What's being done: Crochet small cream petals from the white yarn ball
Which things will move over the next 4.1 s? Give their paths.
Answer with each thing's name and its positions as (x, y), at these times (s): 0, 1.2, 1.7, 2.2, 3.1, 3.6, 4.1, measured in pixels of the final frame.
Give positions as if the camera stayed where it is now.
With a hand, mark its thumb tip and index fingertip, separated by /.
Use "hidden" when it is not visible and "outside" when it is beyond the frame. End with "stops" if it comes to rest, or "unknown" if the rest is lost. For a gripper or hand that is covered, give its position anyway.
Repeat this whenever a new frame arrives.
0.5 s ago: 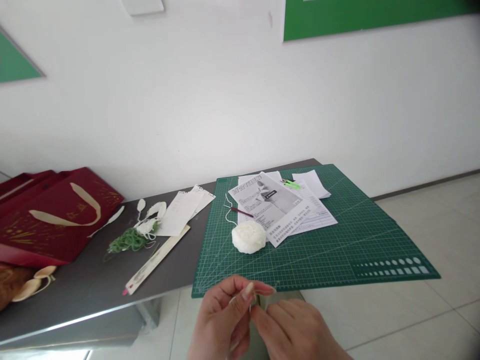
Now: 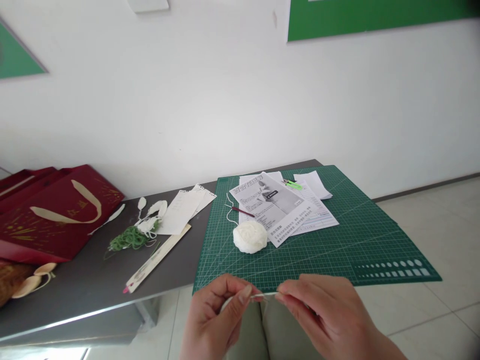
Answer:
cream crocheted petal with wire stem and yarn tail: (239, 302) (244, 310) (239, 289) (244, 297) (248, 307) (236, 313) (228, 319)
left hand: (255, 285)/(257, 302) (256, 300)/(256, 326) (241, 284)/(239, 313) (244, 288)/(236, 319) (250, 295)/(240, 322) (258, 301)/(250, 333) (237, 285)/(249, 303)
right hand: (287, 295)/(278, 300) (247, 261)/(252, 273) (271, 295)/(267, 314) (288, 299)/(282, 313) (281, 281)/(272, 287) (245, 281)/(245, 295) (220, 280)/(223, 277)

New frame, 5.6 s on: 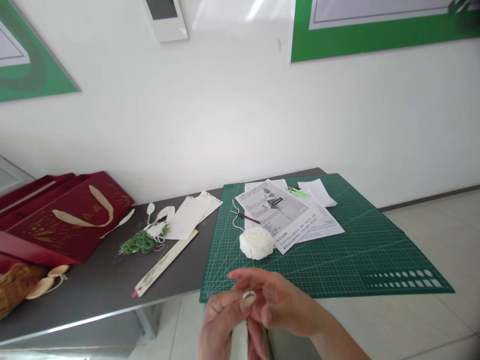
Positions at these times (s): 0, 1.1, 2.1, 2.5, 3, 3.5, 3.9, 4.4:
cream crocheted petal with wire stem and yarn tail: (240, 338) (241, 331) (251, 324) (253, 325) (257, 323) (265, 326) (260, 327) (272, 309)
left hand: (250, 294)/(261, 333) (250, 298)/(257, 329) (258, 282)/(271, 304) (262, 284)/(264, 296) unknown
right hand: (267, 313)/(233, 273) (239, 287)/(236, 278) (263, 277)/(261, 292) (269, 279)/(268, 298) (259, 285)/(255, 286) (258, 286)/(260, 294) (252, 286)/(248, 287) (264, 281)/(262, 291)

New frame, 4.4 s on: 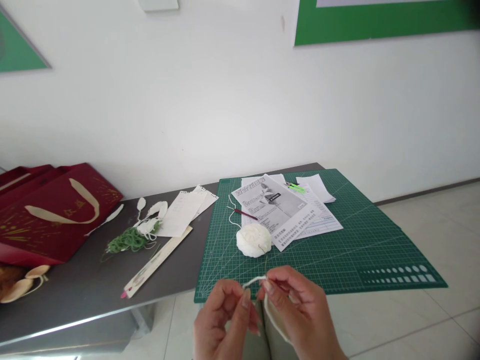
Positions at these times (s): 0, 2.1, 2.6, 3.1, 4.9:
cream crocheted petal with wire stem and yarn tail: (273, 318) (273, 321) (260, 332) (286, 288) (292, 303)
right hand: (264, 286)/(261, 297) (250, 316)/(251, 330) (262, 322)/(261, 339) (267, 258)/(253, 303) (375, 307)/(324, 305)

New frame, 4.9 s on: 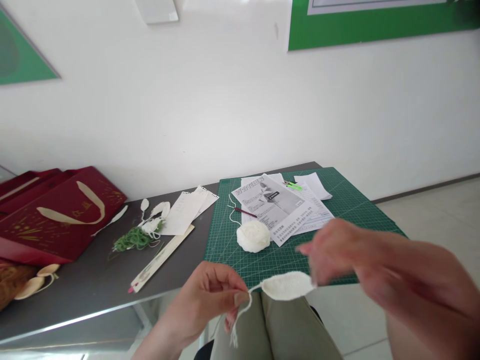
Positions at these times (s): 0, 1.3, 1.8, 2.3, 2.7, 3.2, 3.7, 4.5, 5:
cream crocheted petal with wire stem and yarn tail: (287, 286) (267, 306) (265, 278) (269, 280) (284, 296) (262, 293) (260, 299) (286, 306) (274, 291)
left hand: (253, 296)/(250, 304) (260, 274)/(259, 276) (250, 287)/(261, 280) unknown
right hand: (342, 270)/(307, 276) (262, 280)/(254, 286) (271, 274)/(260, 270) (279, 285)/(265, 276) (280, 286)/(270, 281) (274, 291)/(258, 300) (266, 288)/(258, 309) (280, 276)/(271, 288) (289, 295)/(271, 283)

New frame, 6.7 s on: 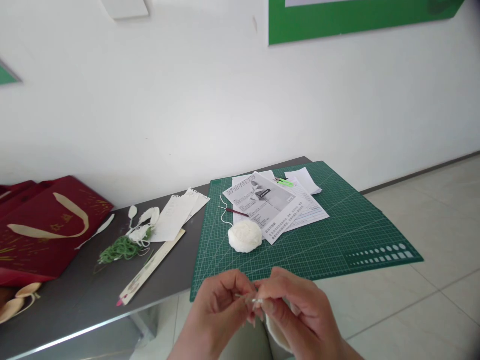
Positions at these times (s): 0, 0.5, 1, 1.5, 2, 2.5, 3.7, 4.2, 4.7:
cream crocheted petal with wire stem and yarn tail: (276, 333) (265, 324) (272, 318) (261, 318) (259, 315) (261, 328) (248, 336) (259, 294) (249, 289)
left hand: (264, 297)/(258, 314) (255, 286)/(246, 307) (259, 282)/(251, 279) (246, 280)/(247, 302) (246, 282)/(240, 314) (244, 279)/(240, 311) (243, 263)/(233, 290) (221, 271)/(222, 245) (242, 270)/(244, 267)
right hand: (268, 299)/(260, 321) (253, 294)/(244, 300) (259, 277)/(256, 294) (252, 293)/(253, 303) (253, 311)/(250, 312) (249, 309)/(253, 329) (245, 297)/(234, 323) (260, 274)/(250, 270) (254, 278)/(243, 276)

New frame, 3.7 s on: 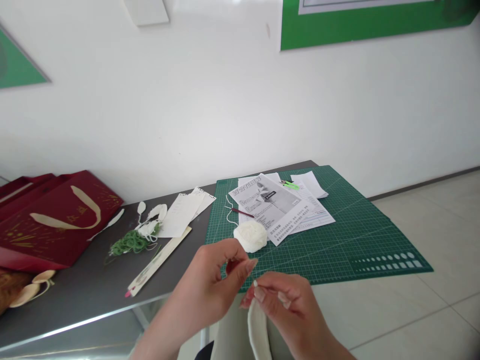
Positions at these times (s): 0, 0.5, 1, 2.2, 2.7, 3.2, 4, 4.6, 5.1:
cream crocheted petal with wire stem and yarn tail: (258, 328) (267, 290) (258, 284) (244, 326) (240, 311) (256, 303) (249, 330) (258, 315) (258, 313)
left hand: (253, 259)/(244, 284) (232, 265)/(232, 241) (251, 266)/(253, 263) (254, 304)/(258, 312) (268, 301)/(278, 318) (270, 291)/(276, 303) (271, 285)/(271, 292) (275, 310)/(270, 327) (263, 306)/(258, 328)
right hand: (255, 291)/(244, 315) (268, 271)/(259, 267) (262, 275)/(253, 272) (262, 303)/(261, 313) (280, 299)/(263, 287) (278, 278)/(270, 288) (272, 269)/(261, 263) (260, 268)/(264, 279) (251, 296)/(268, 314)

